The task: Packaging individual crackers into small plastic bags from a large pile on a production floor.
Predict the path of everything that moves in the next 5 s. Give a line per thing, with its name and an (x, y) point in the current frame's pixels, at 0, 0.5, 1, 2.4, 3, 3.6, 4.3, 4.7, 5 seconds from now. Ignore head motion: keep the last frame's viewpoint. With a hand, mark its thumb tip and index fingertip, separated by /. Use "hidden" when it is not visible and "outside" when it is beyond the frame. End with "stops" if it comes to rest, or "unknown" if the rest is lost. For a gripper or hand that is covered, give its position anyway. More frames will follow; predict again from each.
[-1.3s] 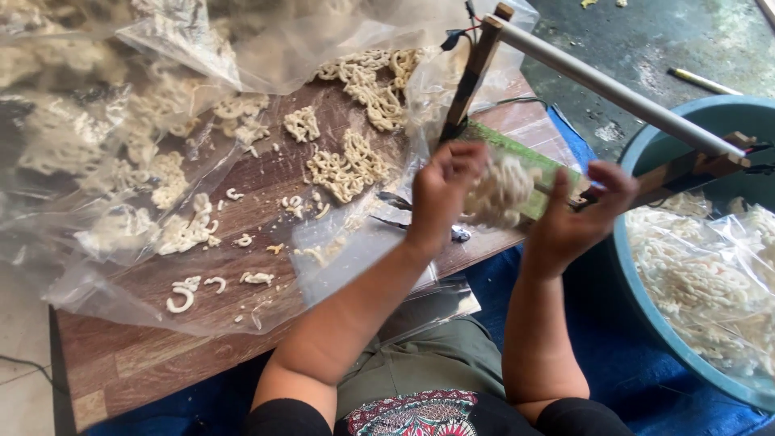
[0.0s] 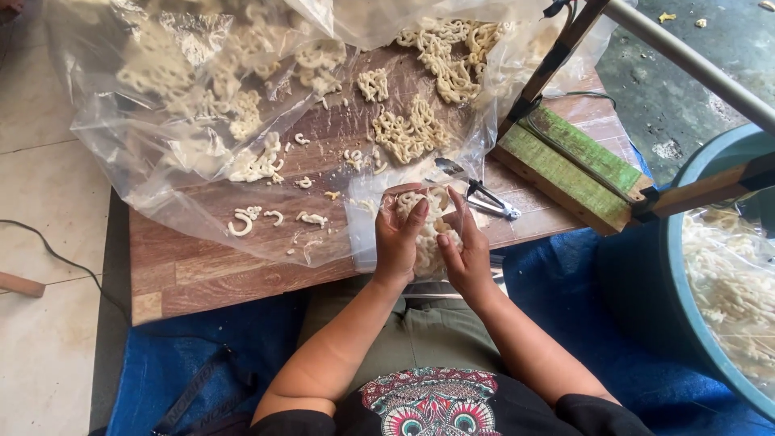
small plastic bag filled with crackers: (427, 233) (455, 239) outside hidden hidden hidden hidden hidden hidden
left hand: (426, 205)/(414, 186) (447, 220)/(445, 194) (464, 245)/(461, 218) (423, 250)/(424, 232) (425, 251)/(424, 233) (424, 249)/(423, 234) (422, 246)/(424, 234) (425, 251)/(424, 235) (420, 245)/(424, 235)
right hand: (442, 236)/(454, 188) (466, 272)/(476, 213) outside (425, 242)/(424, 219) (422, 243)/(421, 220) (424, 242)/(428, 228) (428, 236)/(434, 235) stops

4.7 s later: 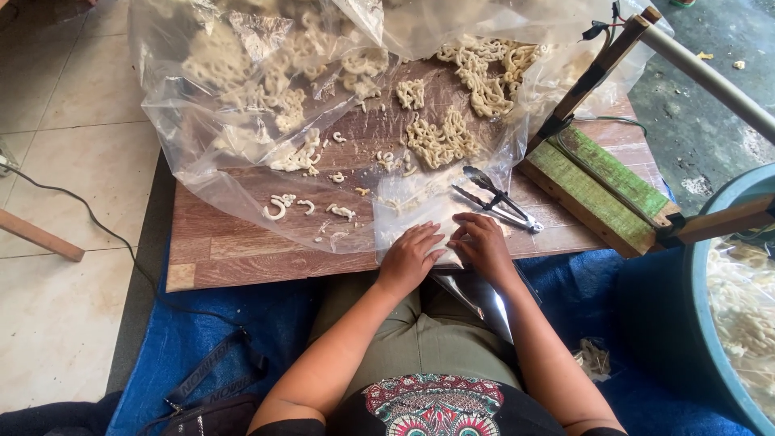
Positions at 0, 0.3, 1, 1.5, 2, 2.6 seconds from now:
empty small clear plastic bag: (430, 225) (434, 226) (447, 237) (439, 271) (436, 230) (436, 227)
metal tongs with black tips: (496, 201) (496, 201) (496, 201) (496, 201) (485, 203) (461, 162)
left hand: (444, 253)/(444, 238) (439, 247)/(443, 238) (411, 216)/(411, 229) (452, 243)/(439, 249) (397, 215)/(409, 200) (378, 199)/(384, 181)
right hand: (447, 243)/(454, 241) (449, 239)/(454, 240) (495, 228)/(498, 228) (442, 266)/(460, 273) (482, 228)/(495, 190) (471, 179)/(483, 164)

